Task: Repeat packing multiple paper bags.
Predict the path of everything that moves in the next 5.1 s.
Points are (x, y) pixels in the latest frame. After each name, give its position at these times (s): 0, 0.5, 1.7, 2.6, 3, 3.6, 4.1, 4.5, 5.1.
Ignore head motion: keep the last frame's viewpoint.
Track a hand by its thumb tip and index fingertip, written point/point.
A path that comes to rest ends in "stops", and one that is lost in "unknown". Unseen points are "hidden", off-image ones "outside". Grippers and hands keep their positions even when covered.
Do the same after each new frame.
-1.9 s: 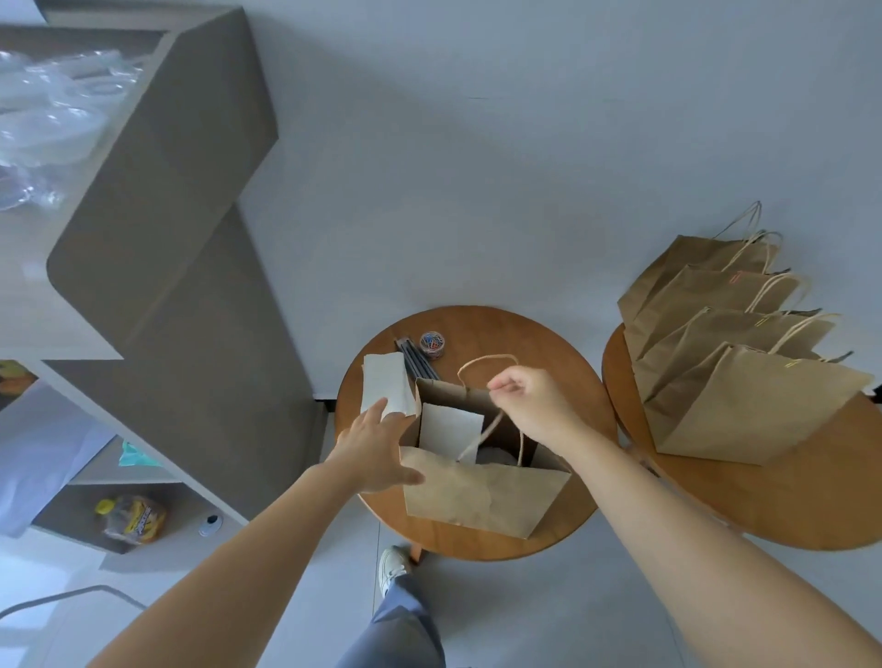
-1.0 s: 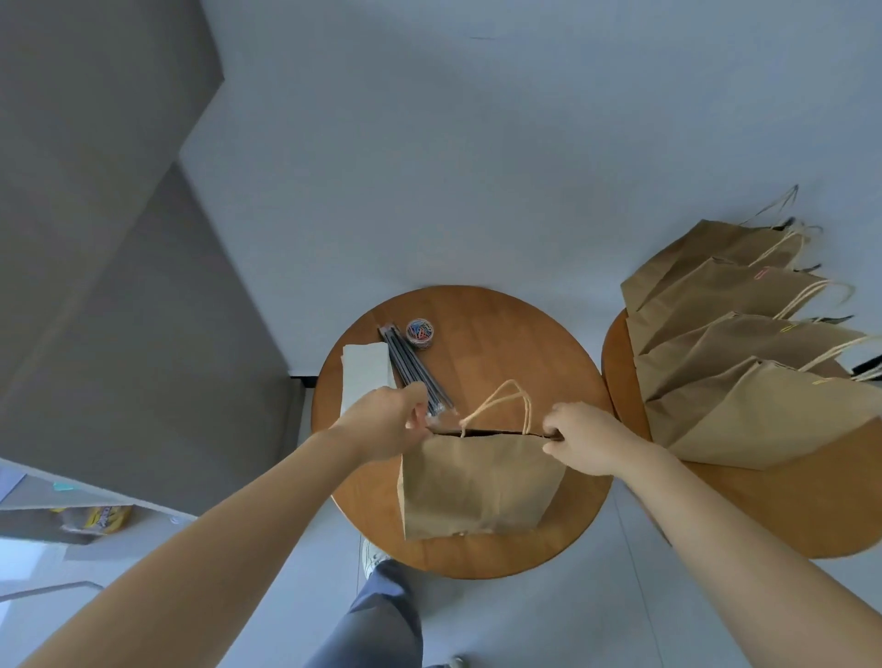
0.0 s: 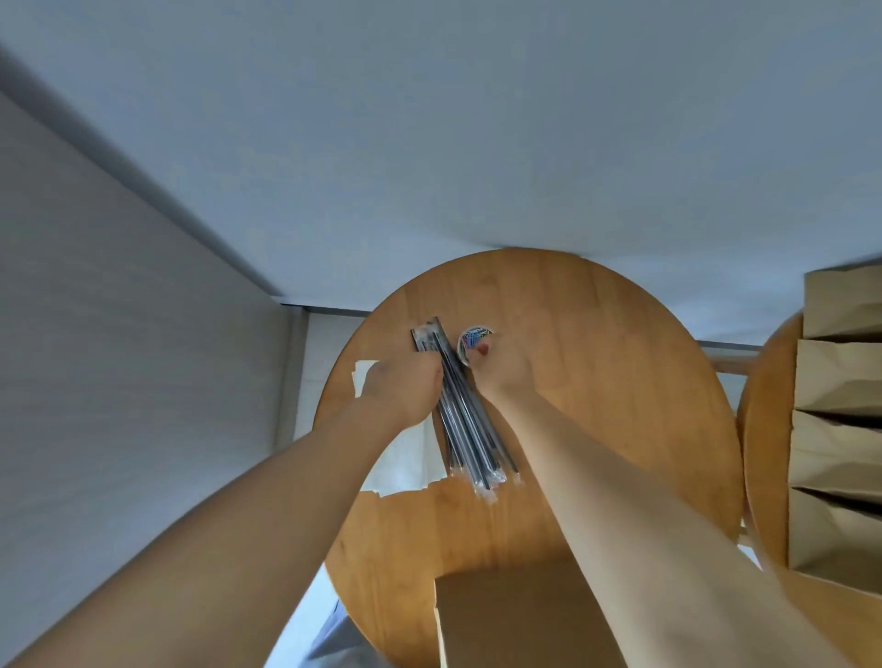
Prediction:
brown paper bag: (524, 620) (524, 620) (533, 592) (543, 600) (536, 596) (541, 596) (543, 600) (537, 594) (532, 589)
left hand: (428, 371)/(428, 386) (434, 375)/(434, 395) outside outside outside outside outside outside outside
right hand: (476, 350)/(474, 370) (483, 351)/(481, 361) outside outside outside outside outside outside outside

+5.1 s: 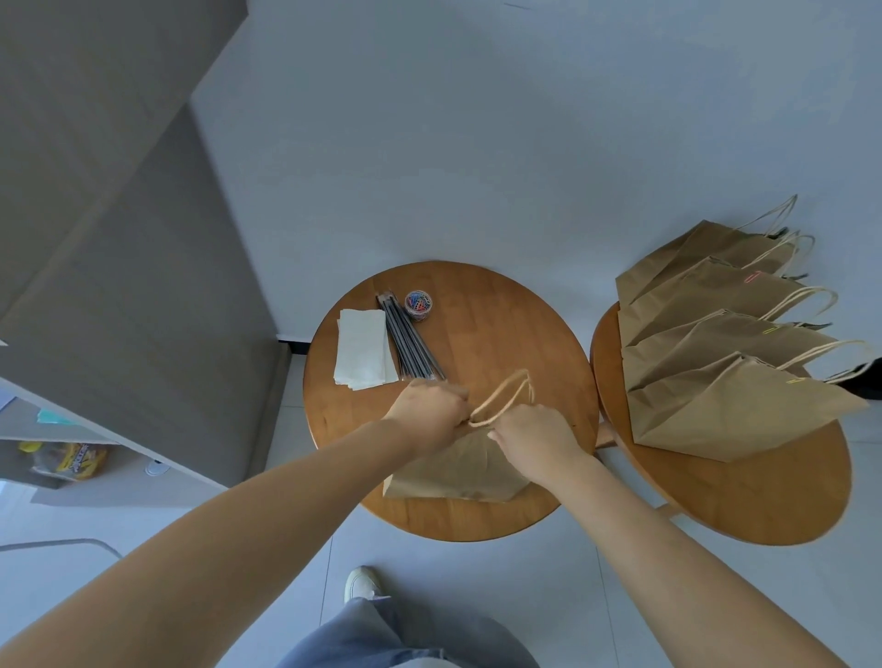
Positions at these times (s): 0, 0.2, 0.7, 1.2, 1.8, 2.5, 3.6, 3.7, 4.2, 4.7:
brown paper bag: (462, 464) (474, 465) (721, 617) outside outside outside outside outside outside hidden
yellow paper clip: hidden (520, 433) (762, 559) outside outside outside hidden hidden outside hidden
left hand: (480, 417)/(466, 417) (481, 381)/(491, 378) (604, 602)/(618, 599) (834, 627)/(840, 624) outside outside/(880, 281) (833, 230)/(812, 235) (848, 231)/(823, 235) outside/(831, 279) (786, 435)/(693, 389)
right hand: (488, 418)/(490, 419) (516, 426)/(527, 437) (764, 556)/(832, 604) outside outside outside (860, 240)/(846, 242) (870, 237)/(854, 240) outside (804, 389)/(756, 368)

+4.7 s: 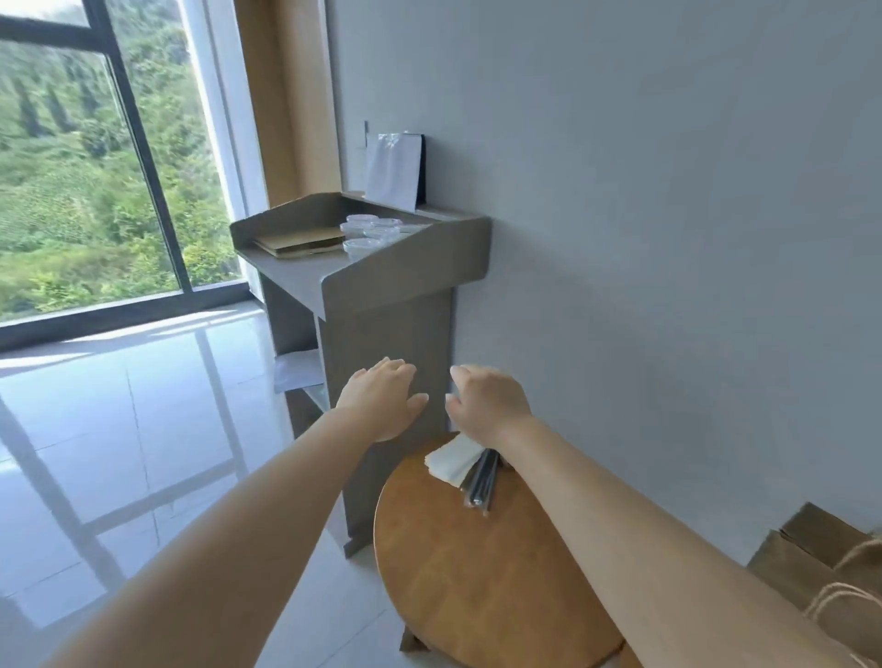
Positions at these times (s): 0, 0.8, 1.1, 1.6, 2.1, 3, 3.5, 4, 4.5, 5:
brown paper bag: (300, 238) (300, 238) (300, 238) (300, 238) (299, 232) (283, 254) (261, 286) (250, 352) (254, 417) (319, 494)
left hand: (427, 385)/(414, 360) (290, 252)/(286, 242) (265, 244)/(263, 241) (278, 242)/(277, 242) (297, 246)/(296, 245) (254, 224)/(257, 231) (232, 258)/(248, 257) (212, 303)/(225, 299) (165, 358)/(173, 380) (249, 398)/(267, 396)
right hand: (451, 382)/(458, 383) (298, 250)/(304, 247) (279, 247)/(285, 241) (291, 248)/(298, 244) (314, 236)/(321, 246) (285, 237)/(288, 224) (243, 220)/(275, 249) (235, 289)/(238, 289) (192, 369)/(187, 351) (222, 497)/(254, 496)

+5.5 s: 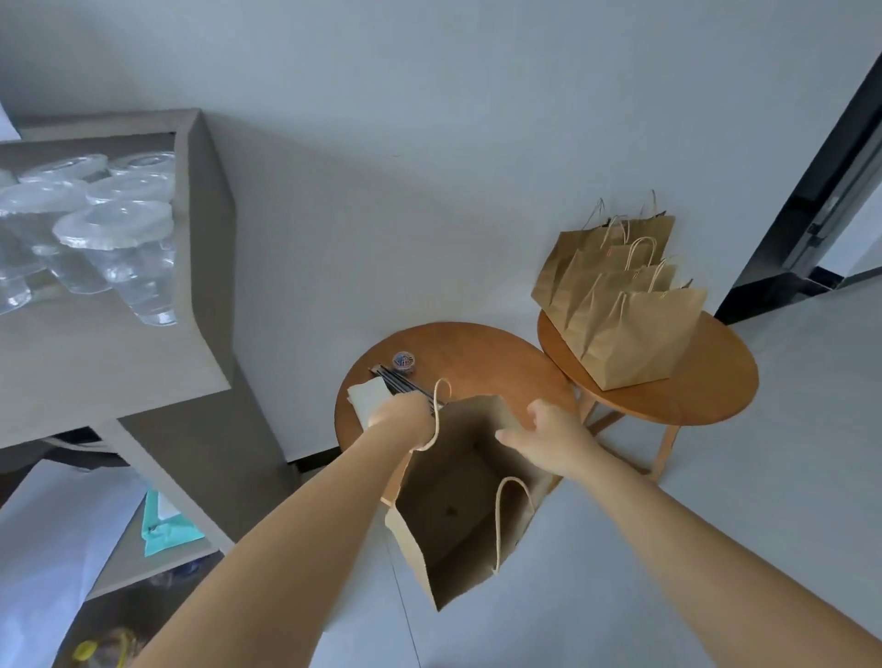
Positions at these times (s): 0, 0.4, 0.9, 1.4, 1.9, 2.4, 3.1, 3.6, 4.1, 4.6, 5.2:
brown paper bag: (464, 496) (457, 461) (452, 455) (458, 440) (458, 440) (458, 440) (458, 440) (458, 440) (454, 449) (470, 473) (474, 470)
clear lidded plastic cup: (132, 259) (132, 259) (132, 259) (132, 259) (129, 255) (127, 256) (125, 366) (436, 425) (548, 346) (472, 364) (461, 439)
left hand: (416, 412)/(414, 410) (421, 375)/(416, 378) (412, 344)/(412, 337) (169, 284)/(152, 256) (157, 286)/(80, 258) (176, 280)/(123, 254) (208, 379)/(115, 348) (492, 467)/(434, 406) (418, 395)/(430, 384) (484, 426)/(454, 371) (467, 432)/(432, 384)
right hand: (497, 425)/(521, 410) (516, 401)/(521, 404) (470, 336)/(472, 328) (257, 301)/(270, 304) (109, 254)/(118, 215) (116, 258)/(107, 210) (132, 393)/(134, 345) (435, 476)/(410, 367) (529, 364)/(546, 301) (457, 388)/(475, 331) (467, 453)/(455, 407)

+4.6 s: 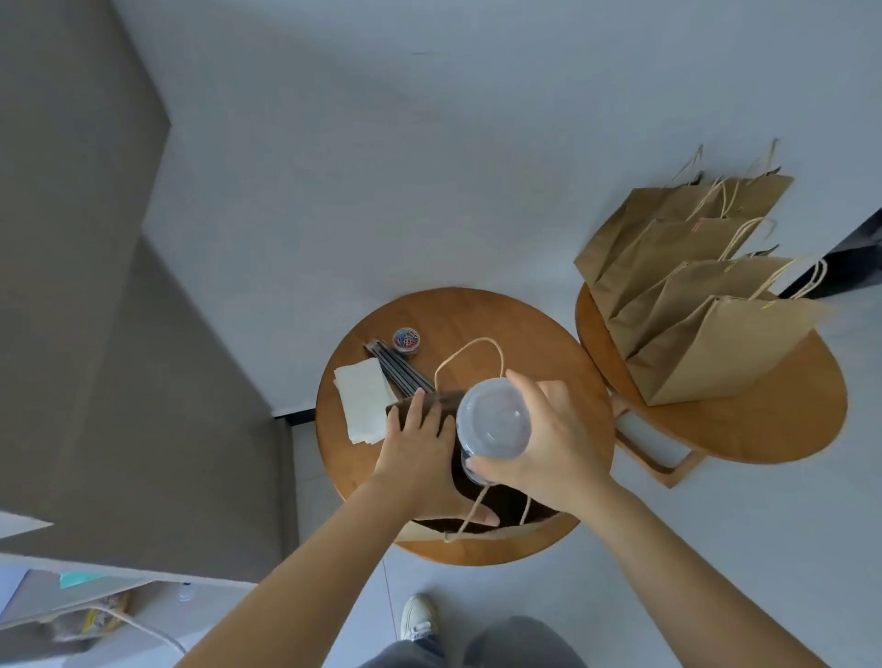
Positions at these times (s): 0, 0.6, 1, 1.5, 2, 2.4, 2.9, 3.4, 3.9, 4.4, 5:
brown paper bag: (471, 482) (476, 483) (481, 496) (464, 508) stops
clear lidded plastic cup: (493, 427) (467, 483) (464, 484) (477, 478) stops
white paper napkin: (364, 399) (364, 399) (364, 399) (364, 399) (364, 399) (370, 401) (372, 401) (352, 437) (342, 455) (335, 404) (342, 372)
wrapped black straw: hidden hidden hidden hidden hidden hidden hidden hidden hidden (369, 385) (397, 362)
wrapped black straw: hidden hidden hidden hidden hidden hidden hidden hidden hidden (376, 393) (413, 397)
left hand: (499, 511)/(466, 404) (473, 510)/(434, 417) (472, 488)/(444, 405) (349, 374)/(351, 372) (359, 414)/(347, 423) (360, 414)/(351, 418) (375, 407)/(367, 409) (337, 439)/(335, 443) (348, 447)/(311, 459) (340, 399)/(335, 387) (344, 374)/(348, 363)
right hand: (467, 466)/(504, 367) (470, 503)/(462, 432) (450, 455)/(451, 433) (389, 291)/(395, 309) (410, 394)/(411, 394) (413, 415)/(419, 415) (416, 413)/(420, 411) (412, 391)/(420, 387) (411, 399)/(419, 405) (371, 388)/(380, 387) (402, 357)/(394, 348)

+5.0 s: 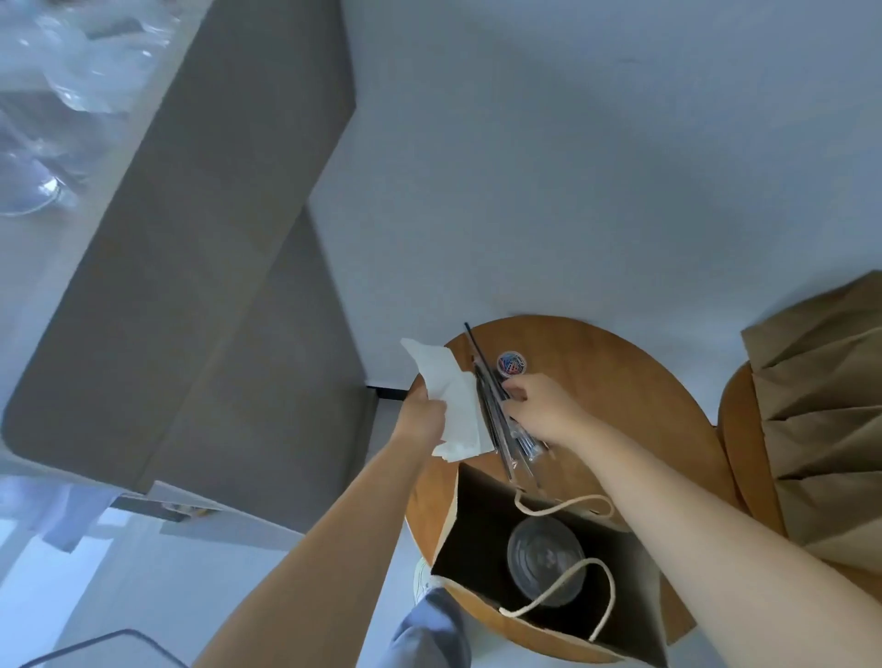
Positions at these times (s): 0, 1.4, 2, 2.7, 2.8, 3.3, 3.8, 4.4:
brown paper bag: (549, 565) (522, 539) (521, 551) (521, 551) (521, 551) (521, 551) (521, 551) (515, 533)
white paper napkin: (438, 383) (609, 489) (482, 530) stops
wrapped black straw: (495, 388) (630, 464) (490, 531) stops
red paper clip: hidden hidden hidden hidden (520, 367) (517, 366) (535, 370) (673, 545)
left hand: (440, 398)/(447, 385) (530, 564)/(507, 501) (463, 441)/(466, 402) (483, 377)/(484, 373) (481, 377)/(481, 377) (475, 388)/(476, 385) (498, 392)/(501, 393) (445, 576)/(452, 479)
right hand: (504, 400)/(498, 385) (687, 525)/(686, 517) (584, 427)/(585, 434) (520, 363)/(514, 370) (520, 364)/(516, 366) (519, 360)/(515, 367) (542, 363)/(537, 364) (692, 537)/(678, 531)

